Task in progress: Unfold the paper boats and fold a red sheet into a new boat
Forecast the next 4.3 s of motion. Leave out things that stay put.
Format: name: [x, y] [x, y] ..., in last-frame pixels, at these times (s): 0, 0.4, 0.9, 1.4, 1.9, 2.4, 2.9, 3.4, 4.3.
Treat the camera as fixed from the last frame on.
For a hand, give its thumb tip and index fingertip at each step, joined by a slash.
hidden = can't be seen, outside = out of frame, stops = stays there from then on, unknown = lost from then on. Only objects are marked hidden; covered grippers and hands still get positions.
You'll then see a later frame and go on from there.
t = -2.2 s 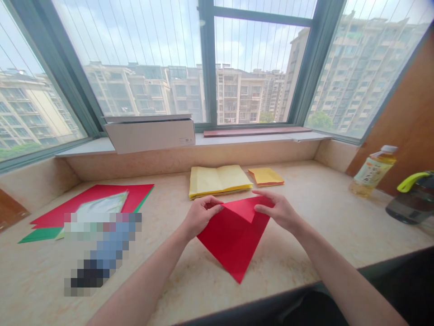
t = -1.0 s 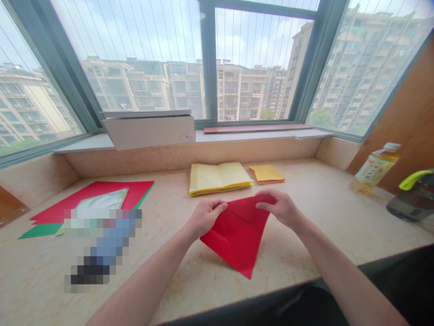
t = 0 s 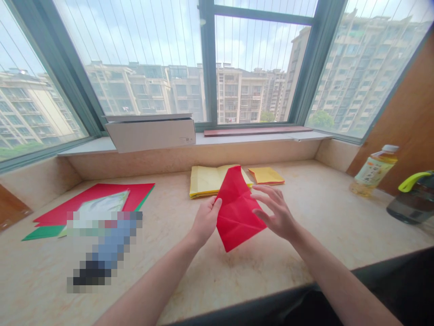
folded red paper sheet: [237, 209] [228, 192] [238, 196] [242, 196] [240, 197] [240, 191] [236, 192] [237, 214] [231, 213]
left hand: [226, 199]/[231, 201] [216, 192]/[215, 190] [241, 218]/[238, 200] [245, 217]/[240, 201] [251, 224]/[253, 209] [244, 214]/[248, 207] [249, 217]/[256, 229] [229, 203]/[221, 187] [234, 208]/[225, 190]
right hand: [253, 211]/[248, 198] [243, 221]/[235, 214] [256, 200]/[252, 199] [257, 199]/[254, 199] [255, 201]/[252, 200] [254, 201]/[252, 193] [247, 203]/[241, 203] [250, 210]/[241, 205] [256, 210]/[244, 221]

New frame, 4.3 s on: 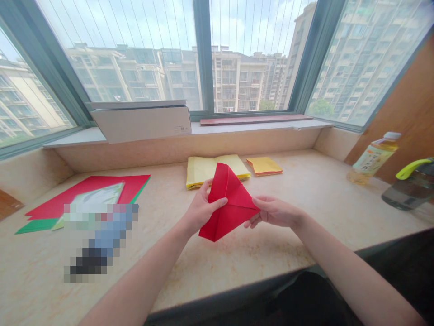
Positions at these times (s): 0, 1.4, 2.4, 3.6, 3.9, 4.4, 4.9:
folded red paper sheet: [227, 203] [223, 201] [223, 197] [240, 173] [225, 179] [225, 184] [222, 181]
left hand: [230, 198]/[222, 180] [225, 195]/[219, 183] [223, 191]/[216, 181] [219, 186]/[214, 178] [238, 201]/[240, 197] [227, 193]/[232, 195] [227, 192]/[230, 196]
right hand: [253, 200]/[241, 211] [246, 204]/[237, 211] [252, 189]/[244, 210] [260, 178]/[254, 183] [242, 190]/[241, 190] [230, 208]/[228, 213] [237, 200]/[239, 214]

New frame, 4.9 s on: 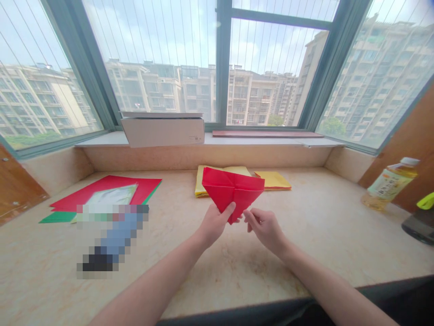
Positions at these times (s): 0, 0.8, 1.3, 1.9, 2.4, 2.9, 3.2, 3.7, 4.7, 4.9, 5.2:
folded red paper sheet: [233, 191] [230, 196] [231, 193] [224, 190] [223, 193] [224, 193] [227, 196] [237, 201] [231, 200] [235, 198] [228, 189]
left hand: [237, 202]/[239, 208] [234, 204]/[234, 209] [228, 198]/[228, 203] [228, 199]/[228, 198] [231, 202]/[234, 193] [220, 192]/[223, 189] [226, 197]/[230, 193] [227, 195]/[233, 192] [225, 196]/[239, 202] [237, 206]/[242, 199] [243, 217]/[246, 196]
right hand: [246, 212]/[246, 227] [241, 200]/[242, 189] [246, 201]/[247, 194] [236, 217]/[229, 198] [241, 213]/[227, 201] [240, 212]/[226, 201] [244, 210]/[229, 199] [246, 201]/[239, 198] [240, 208]/[241, 189] [241, 205]/[244, 188] [243, 211]/[237, 189]

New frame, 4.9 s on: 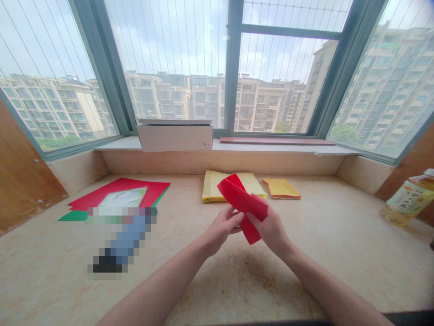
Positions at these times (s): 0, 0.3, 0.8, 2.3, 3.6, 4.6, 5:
folded red paper sheet: [243, 205] [237, 196] [236, 210] [237, 196] [237, 196] [245, 191] [245, 192]
left hand: [245, 213]/[250, 206] [252, 225]/[254, 204] [237, 205]/[240, 206] [243, 210]/[245, 198] [232, 202]/[234, 198] [238, 207]/[238, 209] [237, 207]/[236, 208]
right hand: [249, 212]/[252, 195] [251, 219]/[246, 196] [251, 214]/[239, 205] [245, 218]/[238, 206] [258, 205]/[256, 196] [274, 194]/[276, 184] [284, 189]/[281, 178]

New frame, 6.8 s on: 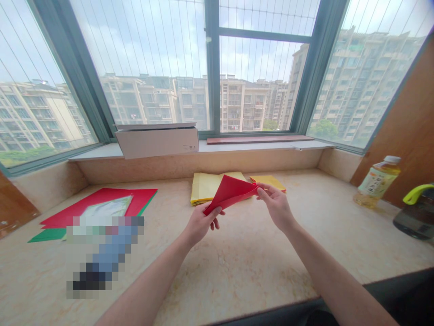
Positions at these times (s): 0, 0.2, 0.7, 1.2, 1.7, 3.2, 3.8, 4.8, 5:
left hand: [223, 207]/[222, 211] [222, 206]/[221, 209] [213, 201]/[210, 192] [216, 204]/[217, 204] [214, 203]/[214, 202] [207, 196]/[209, 199] [210, 199]/[212, 196] [212, 199]/[213, 191] [213, 199]/[211, 190]
right hand: [258, 189]/[256, 185] [259, 189]/[255, 185] [257, 193]/[252, 187] [258, 191]/[260, 184] [253, 196]/[250, 201] [257, 192]/[255, 192] [258, 189]/[256, 195] [257, 190]/[257, 183] [257, 190]/[256, 189]

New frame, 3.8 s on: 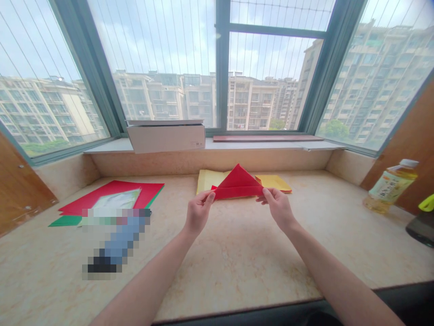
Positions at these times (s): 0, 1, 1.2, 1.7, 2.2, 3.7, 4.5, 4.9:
folded red paper sheet: [237, 184] [237, 186] [234, 186] [230, 187] [231, 192] [237, 195] [234, 186] [231, 185]
left hand: [216, 194]/[217, 192] [218, 195]/[218, 187] [218, 195]/[216, 186] [217, 194]/[219, 194] [214, 197]/[218, 204] [217, 211]/[223, 191] [216, 197]/[215, 192] [213, 194]/[209, 189]
right hand: [263, 188]/[261, 193] [263, 188]/[262, 181] [262, 189]/[261, 188] [255, 198]/[254, 185] [258, 196]/[252, 187] [258, 196]/[256, 192] [258, 192]/[262, 190] [258, 193]/[256, 186]

